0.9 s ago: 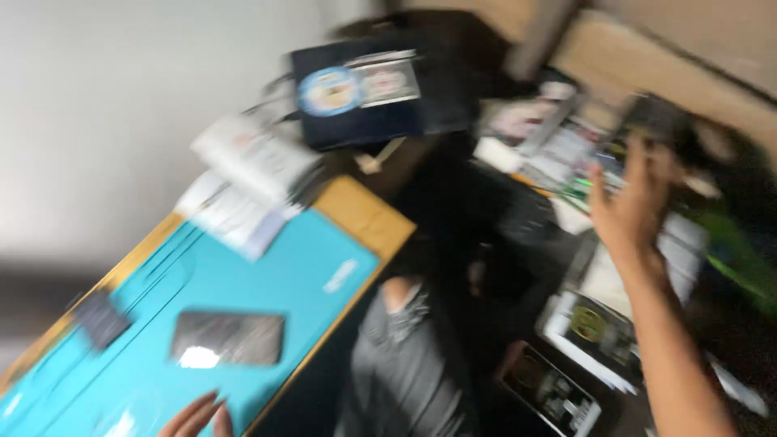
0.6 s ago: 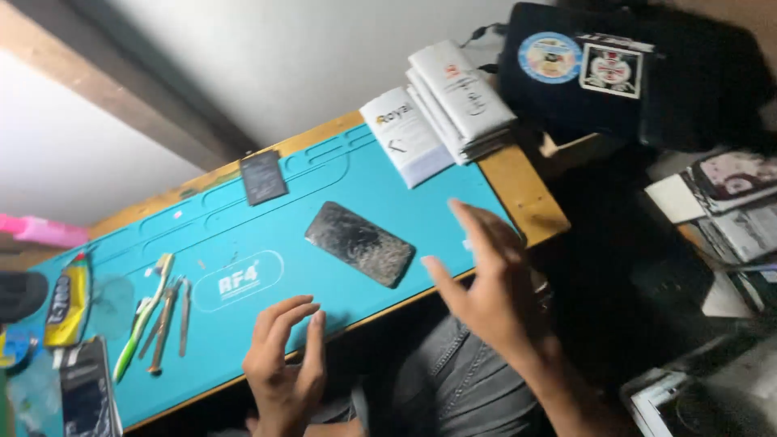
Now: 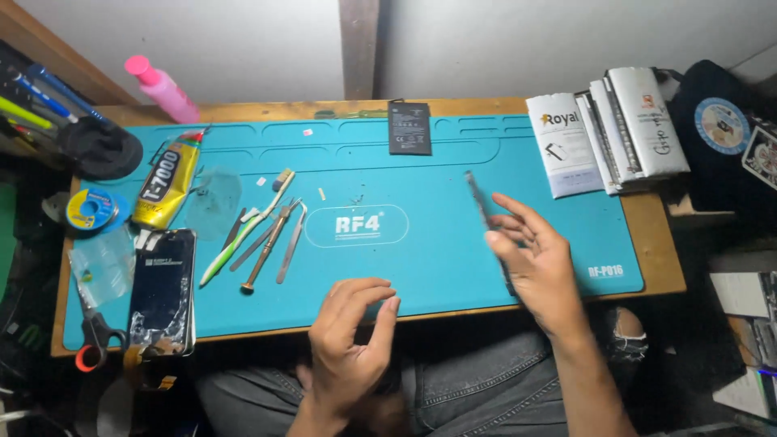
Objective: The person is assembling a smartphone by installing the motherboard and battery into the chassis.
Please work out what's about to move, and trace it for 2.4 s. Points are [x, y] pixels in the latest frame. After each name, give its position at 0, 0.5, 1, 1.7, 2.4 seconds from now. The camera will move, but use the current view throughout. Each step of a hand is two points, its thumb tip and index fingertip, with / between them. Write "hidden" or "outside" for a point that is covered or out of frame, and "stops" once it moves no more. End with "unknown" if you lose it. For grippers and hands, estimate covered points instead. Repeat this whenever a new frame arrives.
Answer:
opened smartphone with exposed motherboard and battery: [488, 226] [439, 248] [427, 237] [420, 240] [416, 255]
left hand: [394, 307]/[394, 295] [416, 285]/[406, 264] [433, 281]/[425, 269] [431, 269]/[418, 277] [418, 274]/[405, 287]
right hand: [495, 242]/[496, 201] [477, 237]/[423, 216] [462, 245]/[411, 219] [448, 240]/[422, 214] [419, 255]/[399, 233]

